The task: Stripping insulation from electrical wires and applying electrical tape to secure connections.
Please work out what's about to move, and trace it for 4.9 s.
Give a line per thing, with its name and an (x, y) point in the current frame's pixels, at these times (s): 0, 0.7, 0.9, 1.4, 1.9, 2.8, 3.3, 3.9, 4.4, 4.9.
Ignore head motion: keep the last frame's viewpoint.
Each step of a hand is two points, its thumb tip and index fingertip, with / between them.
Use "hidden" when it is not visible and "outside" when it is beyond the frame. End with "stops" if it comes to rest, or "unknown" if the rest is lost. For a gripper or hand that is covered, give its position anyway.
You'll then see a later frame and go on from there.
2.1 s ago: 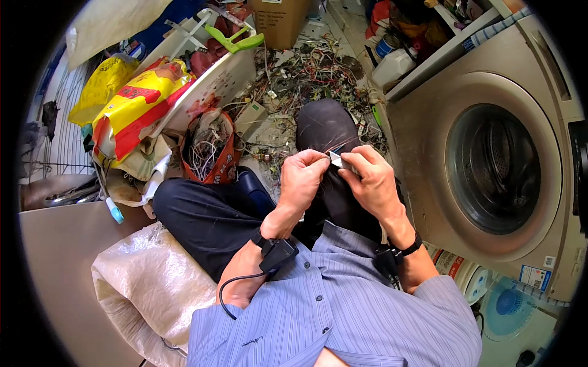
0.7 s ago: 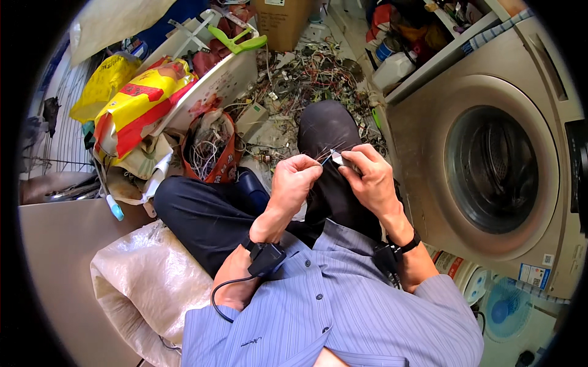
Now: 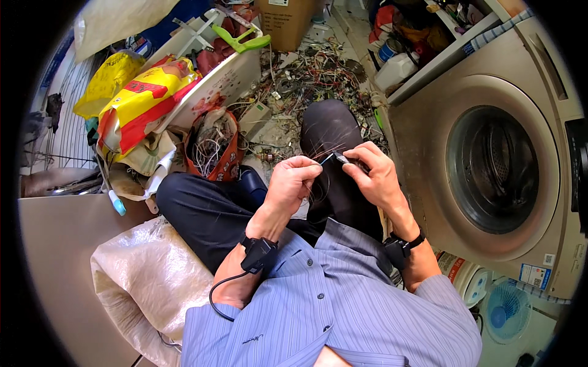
metal utility knife: (349, 161) (365, 156) (361, 155) (370, 157) (369, 158) (374, 162) (365, 165) (360, 164) (351, 170) (375, 166)
thin copper wire bunch with blue insulation: (321, 165) (325, 168) (328, 169) (329, 171) (335, 176) (338, 176) (335, 173) (333, 168) (335, 168) (329, 172)
left hand: (318, 166)/(316, 168) (324, 169)/(321, 171) (329, 174)/(329, 176) (317, 160)/(324, 164) (331, 166)/(334, 169) (336, 167)/(339, 169) (330, 161)/(333, 164) (329, 163)/(332, 163) (334, 168)/(335, 170) (333, 168)/(331, 170)
right hand: (348, 166)/(350, 156) (347, 156)/(346, 159) (342, 159)/(342, 160) (354, 155)/(353, 156) (351, 158)/(349, 159) (355, 161)/(354, 164) (344, 166)/(345, 167) (345, 163)/(346, 154) (345, 168)/(344, 160) (356, 166)/(356, 168)

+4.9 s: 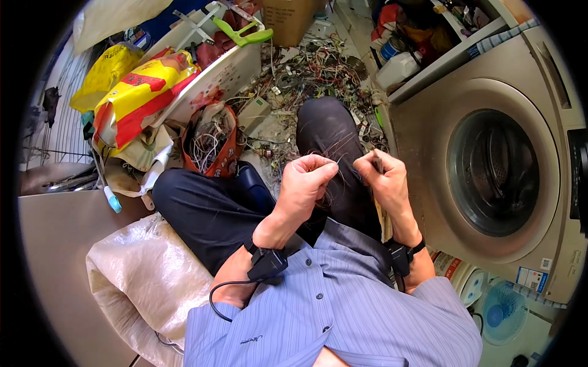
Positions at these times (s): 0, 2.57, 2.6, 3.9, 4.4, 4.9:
metal utility knife: (378, 165) (366, 158) (366, 158) (365, 169) (362, 169) (350, 180)
left hand: (335, 167)/(333, 168) (333, 165)/(335, 165) (333, 164)/(335, 164) (334, 172)/(335, 174) (328, 161)/(333, 171) (342, 173)/(343, 177)
right hand: (358, 164)/(359, 167) (344, 160)/(341, 159) (344, 160)/(340, 159) (356, 171)/(360, 163) (353, 171)/(359, 165) (343, 177)/(354, 174)

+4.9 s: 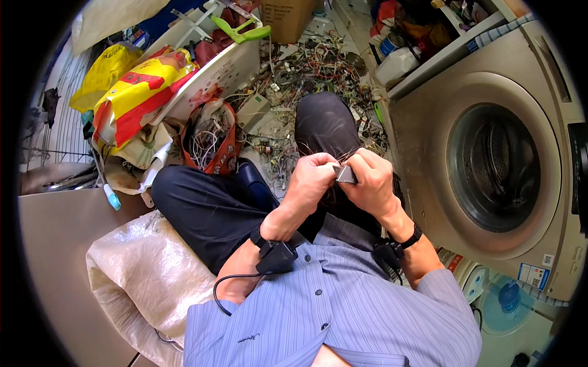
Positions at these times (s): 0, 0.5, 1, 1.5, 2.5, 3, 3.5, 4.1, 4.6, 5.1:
metal utility knife: (348, 174) (357, 171) (380, 157) (371, 162) (360, 161) (405, 151) (407, 213) (405, 201) (378, 167) (385, 163)
thin copper wire bunch with blue insulation: (334, 172) (342, 169) (340, 174) (338, 178) (335, 174) (336, 183) (323, 175) (346, 191) (343, 189) (341, 180)
left hand: (341, 168)/(342, 171) (343, 172)/(343, 176) (340, 174)/(339, 178) (334, 160)/(340, 164) (334, 173)/(334, 174) (333, 169)/(334, 170) (322, 152)/(331, 153) (349, 171)/(352, 170) (350, 174)/(350, 177) (338, 162)/(345, 171)
right hand: (341, 171)/(353, 169) (352, 166)/(363, 165) (371, 153)/(376, 151) (358, 156)/(361, 151) (354, 154)/(362, 153) (390, 144)/(389, 143) (404, 213)/(407, 212) (404, 203)/(405, 196) (356, 171)/(354, 170) (370, 152)/(364, 157)

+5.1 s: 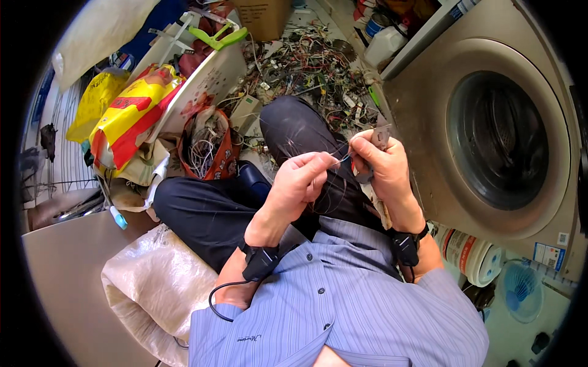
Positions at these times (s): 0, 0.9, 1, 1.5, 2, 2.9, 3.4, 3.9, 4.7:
metal utility knife: (375, 149) (395, 142) (397, 142) (399, 139) (374, 144) (358, 144) (360, 149) (356, 166) (348, 178)
thin copper wire bunch with blue insulation: (331, 172) (313, 175) (306, 168) (290, 167) (319, 175) (313, 179) (315, 182) (315, 182) (323, 176)
left hand: (325, 155)/(334, 163) (308, 156)/(313, 160) (295, 149)/(301, 155) (275, 143)/(283, 151) (315, 157)/(320, 162) (304, 162)/(311, 168) (310, 169)/(318, 170) (309, 168)/(314, 167) (322, 172)/(324, 172)
right hand: (357, 139)/(353, 146) (374, 142)/(373, 130) (376, 143)/(375, 134) (381, 137)/(377, 138) (358, 140)/(351, 140) (338, 146)/(331, 144) (334, 157)/(330, 154) (332, 165)/(330, 160) (336, 177)/(332, 168)

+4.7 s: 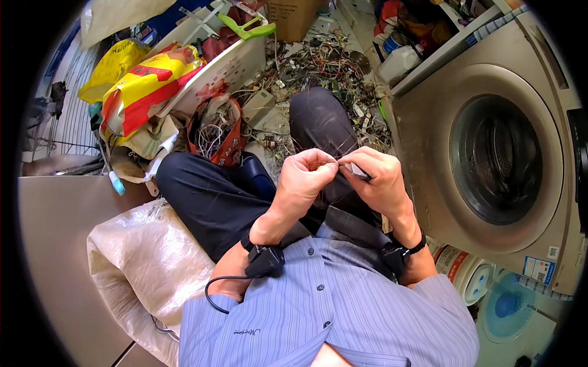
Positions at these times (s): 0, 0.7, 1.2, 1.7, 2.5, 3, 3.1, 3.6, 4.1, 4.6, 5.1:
metal utility knife: (359, 172) (386, 149) (369, 146) (379, 141) (376, 143) (376, 145) (382, 140) (377, 128) (114, 166) (354, 71) (329, 97)
thin copper wire bunch with blue insulation: (335, 167) (323, 169) (335, 173) (339, 169) (337, 165) (335, 165) (332, 168) (319, 162) (335, 177) (317, 149) (310, 96)
left hand: (335, 164)/(336, 164) (325, 153)/(329, 154) (334, 156)/(338, 159) (334, 155)/(339, 162) (330, 152)/(332, 162) (327, 150)/(331, 160) (325, 150)/(327, 160) (316, 147)/(316, 154) (337, 144)/(339, 148) (319, 153)/(320, 159) (291, 80)/(314, 83)
right hand: (347, 170)/(346, 160) (377, 138)/(372, 138) (349, 143)/(348, 147) (357, 141)/(356, 142) (352, 150)/(351, 140) (353, 146)/(351, 143) (359, 139)/(355, 140) (350, 128)/(345, 129) (112, 190)/(118, 192) (324, 95)/(310, 76) (298, 117)/(304, 90)

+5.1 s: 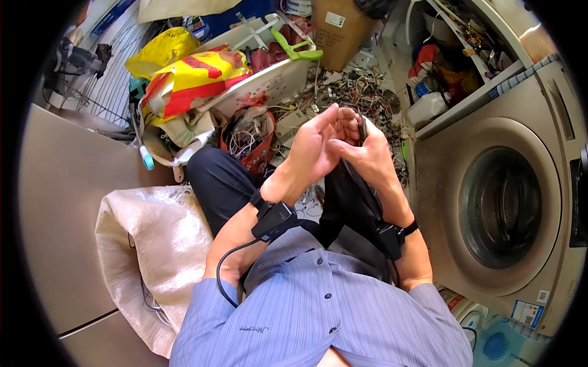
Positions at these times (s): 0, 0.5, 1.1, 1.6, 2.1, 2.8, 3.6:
metal utility knife: (362, 128) (387, 128) (431, 163) (424, 244) (405, 265) (436, 143) (456, 172)
thin copper wire bunch with blue insulation: (347, 124) (373, 125) (415, 154) (384, 272) (384, 272) hidden hidden
left hand: (334, 107)/(353, 113) (375, 143)/(375, 121) (335, 139)/(341, 138) (302, 119)/(295, 114) (281, 151)/(276, 149) (298, 172)/(297, 173) (317, 158)/(314, 161)
right hand: (333, 140)/(341, 118) (371, 128)/(371, 125) (421, 155)/(418, 150) (421, 248)/(423, 244) (397, 271)/(407, 266) (426, 152)/(422, 150) (443, 171)/(439, 168)

